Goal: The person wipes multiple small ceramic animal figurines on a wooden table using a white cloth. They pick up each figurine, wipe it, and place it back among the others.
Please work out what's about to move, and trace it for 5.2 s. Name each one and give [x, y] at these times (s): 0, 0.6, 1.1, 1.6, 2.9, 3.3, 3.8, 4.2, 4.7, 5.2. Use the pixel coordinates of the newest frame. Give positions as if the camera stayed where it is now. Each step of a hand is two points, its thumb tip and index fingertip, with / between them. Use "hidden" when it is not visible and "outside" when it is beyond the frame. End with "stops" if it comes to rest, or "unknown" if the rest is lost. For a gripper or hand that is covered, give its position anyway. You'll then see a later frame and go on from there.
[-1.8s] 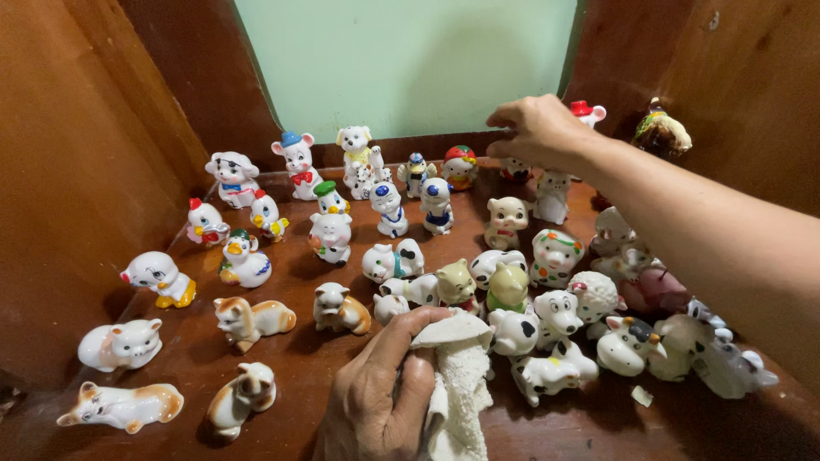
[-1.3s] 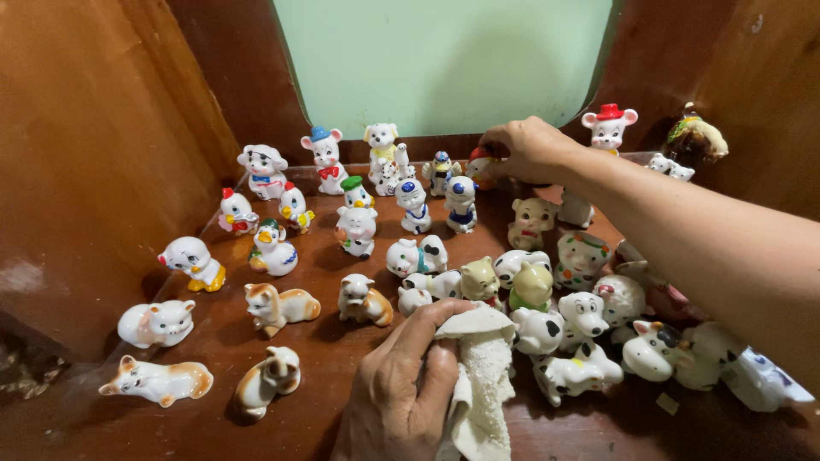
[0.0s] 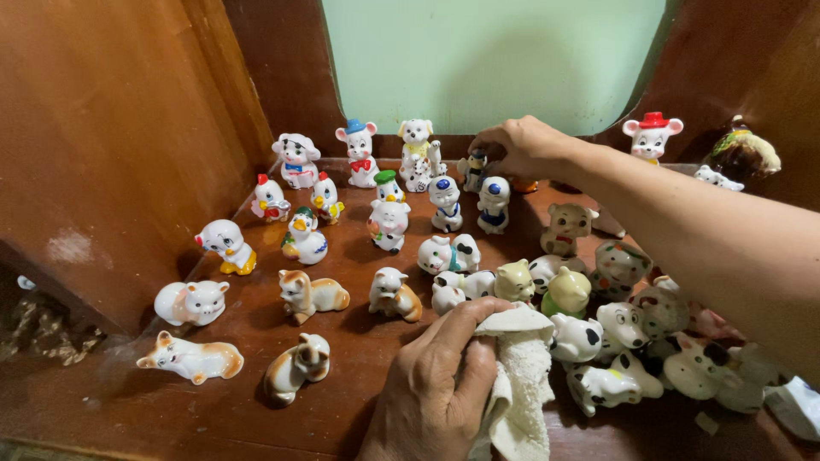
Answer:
white cloth: [518, 378] [518, 378] [505, 343] [523, 353] [549, 240] [596, 245] [606, 267] [619, 266] [723, 260] [628, 268]
left hand: [476, 339]/[501, 306] [478, 337]/[500, 304] [462, 304]/[492, 271] [488, 301]/[518, 271] [495, 166]/[487, 165] [448, 194]/[448, 177] [441, 190]/[460, 172] [449, 200]/[463, 171] [447, 188]/[466, 163] [460, 254]/[469, 221]
right hand: [490, 173]/[474, 147] [481, 177]/[476, 150] [520, 215]/[489, 169] [509, 215]/[504, 173] [553, 223]/[538, 177] [602, 199]/[588, 160] [628, 216]/[600, 188] [639, 214]/[607, 193] [740, 193]/[693, 184] [627, 215]/[602, 203]

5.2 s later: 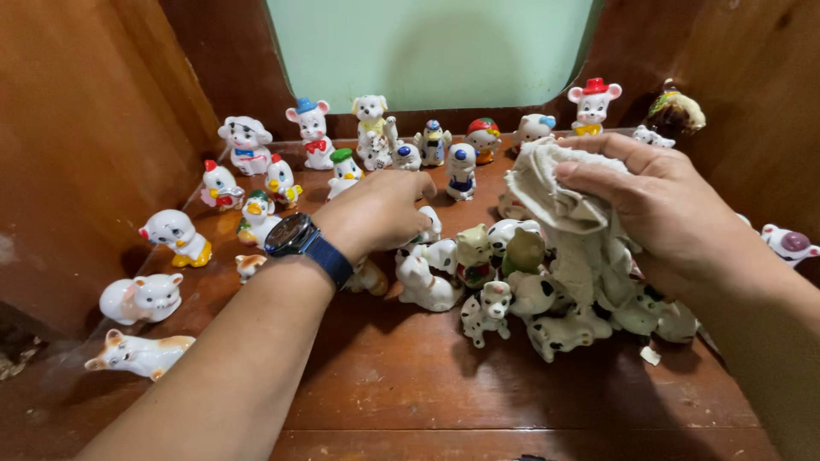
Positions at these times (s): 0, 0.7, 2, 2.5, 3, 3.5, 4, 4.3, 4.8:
white cloth: [577, 218] [561, 207] [554, 213] [529, 168] [554, 177] [571, 175] [565, 180] stops
spotted cat figurine with teal collar: [423, 225] [430, 151] [519, 227] hidden hidden hidden hidden hidden hidden
white bear pair figurine on red base: [652, 138] [652, 138] [652, 138] [646, 149] [642, 155] [641, 155] [647, 156] stops
left hand: [423, 223]/[429, 191] [442, 161]/[425, 139] [503, 215]/[519, 200] [562, 185]/[521, 146] [586, 192]/[554, 167] [589, 195]/[555, 172] [581, 194]/[554, 173] stops
right hand: [571, 166]/[550, 159] [563, 163]/[545, 158] [564, 144]/[534, 161] [596, 88]/[508, 137] [647, 161]/[686, 141] [642, 163]/[666, 137] [655, 164]/[669, 139] [657, 169]/[672, 143] [587, 163]/[594, 128]

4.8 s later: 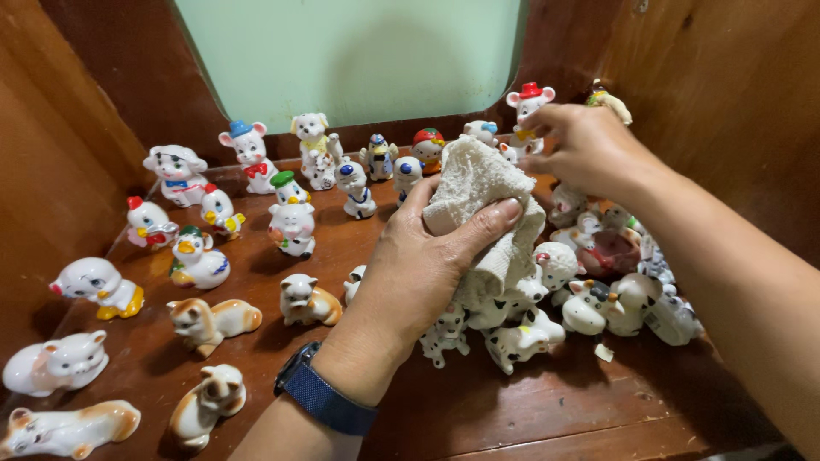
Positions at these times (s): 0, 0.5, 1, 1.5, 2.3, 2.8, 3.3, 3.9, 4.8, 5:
white cloth: [489, 211] [442, 216] [418, 219] [395, 236] [372, 273] [372, 273] [372, 273] [372, 273] [471, 218] [479, 217]
spotted cat figurine with teal collar: hidden hidden hidden hidden [394, 153] [404, 202] [391, 255] [370, 218] hidden hidden
beige piglet figurine with red bow: hidden hidden [483, 189] [472, 161] [461, 181] [449, 190] [434, 209] hidden hidden hidden
white bear pair figurine on red base: [579, 159] [576, 163] [568, 172] stops
white sitting cat figurine with pink ears: [511, 155] [514, 170] [508, 176] [497, 187] stops
left hand: [512, 209]/[487, 183] [469, 212]/[455, 190] [441, 192]/[429, 172] [420, 218]/[382, 171] [385, 137]/[394, 130] [413, 207]/[387, 176] [408, 237]/[380, 222] [365, 168]/[370, 192] [444, 197]/[444, 174] [447, 203]/[448, 187]
right hand: [525, 167]/[528, 132] [519, 178]/[508, 142] [479, 219]/[453, 179] [470, 179]/[470, 139] [447, 197]/[464, 153] [441, 209]/[442, 163] [439, 224]/[431, 191] [390, 208]/[379, 192] [480, 197]/[452, 197] [479, 190]/[468, 191]

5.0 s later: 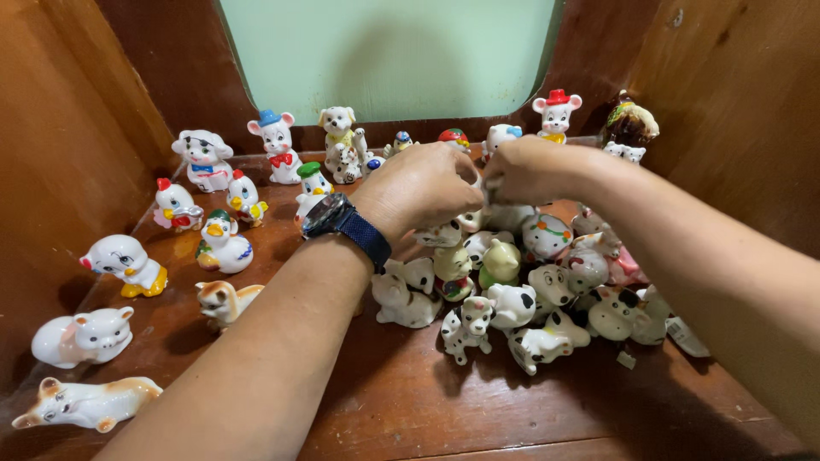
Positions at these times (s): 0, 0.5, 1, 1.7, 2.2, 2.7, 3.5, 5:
white cloth: [505, 215] [495, 204] [563, 190] [525, 263] [536, 269] [530, 251] [521, 263] [545, 263]
spotted cat figurine with teal collar: hidden hidden [430, 187] [481, 180] [492, 188] [485, 196] [467, 222] [480, 228]
left hand: [472, 201]/[473, 185] [465, 199]/[457, 196] [425, 119]/[426, 147] [498, 174]/[485, 162] [503, 189]/[499, 179] [466, 157]/[474, 161] [451, 180]/[461, 215] [441, 202]/[468, 189]
right hand: [500, 191]/[489, 192] [486, 194]/[479, 187] [538, 161]/[541, 142] [539, 177]/[496, 176] [546, 184]/[513, 179] [545, 154]/[509, 154] [516, 176]/[485, 161] [594, 138]/[509, 174]

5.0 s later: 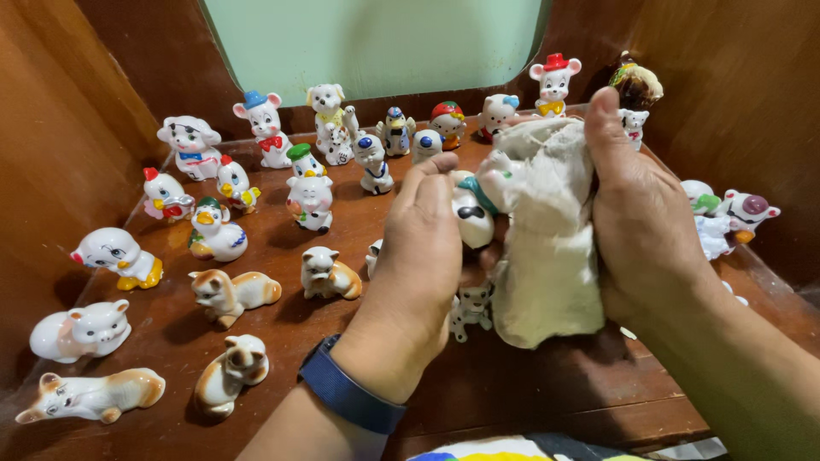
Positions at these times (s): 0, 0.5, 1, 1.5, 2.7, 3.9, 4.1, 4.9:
white cloth: [546, 237] [539, 251] [516, 264] [521, 258] [534, 252] [537, 246] [540, 246] [538, 260]
spotted cat figurine with teal collar: [478, 202] [491, 206] hidden hidden [471, 191] [498, 180] [498, 172] [482, 185]
left hand: [436, 176]/[465, 161] [458, 210]/[460, 183] [476, 136]/[453, 101] [474, 150]/[446, 103] [508, 196]/[486, 188] [514, 193]/[495, 180] [467, 167]/[489, 171] [427, 158]/[475, 174]
right hand: [599, 98]/[508, 143] [538, 136]/[516, 149] [500, 153]/[467, 170] [513, 170]/[483, 170] [532, 161]/[499, 160] [568, 124]/[511, 153] [562, 139]/[509, 149] [542, 158]/[505, 150]

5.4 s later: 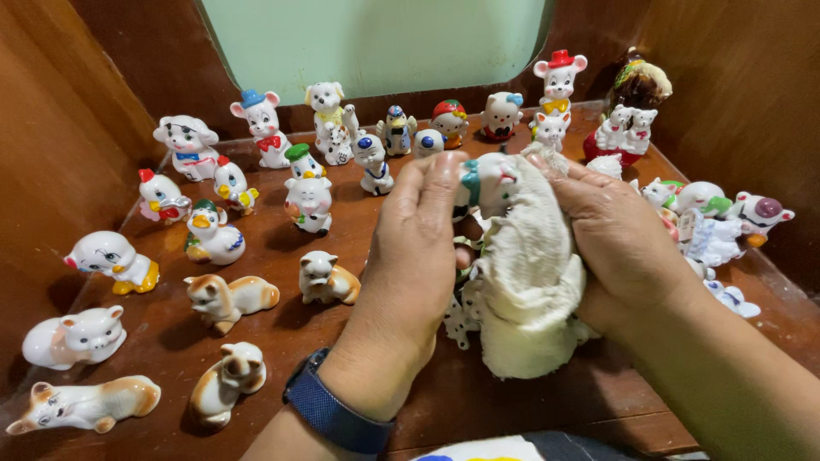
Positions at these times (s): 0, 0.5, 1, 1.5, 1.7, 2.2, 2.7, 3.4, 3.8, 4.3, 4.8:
white cloth: [530, 269] [530, 255] [542, 270] [558, 271] [549, 302] [556, 301] [535, 314] [536, 302] [529, 291] [527, 287] [509, 291]
spotted cat figurine with teal collar: [484, 184] [501, 165] [489, 181] [483, 189] [501, 198] [530, 197] [493, 222] [485, 201] [481, 189] [447, 167] [474, 162]
left hand: [446, 160]/[473, 165] [495, 162]/[499, 141] [519, 182]/[521, 150] [523, 190]/[512, 159] [544, 199]/[528, 170] [512, 183]/[521, 169] [480, 178]/[508, 208] [498, 149]/[506, 137] [455, 145]/[493, 176] [413, 118]/[464, 155] [491, 183]/[473, 147]
right hand: [539, 156]/[499, 155] [540, 126]/[497, 122] [541, 129]/[502, 147] [539, 128]/[503, 143] [549, 124]/[502, 164] [580, 101]/[541, 158] [513, 141]/[523, 188] [522, 120]/[496, 135] [502, 148]/[477, 147] [521, 216]/[485, 149] [526, 134]/[492, 134]

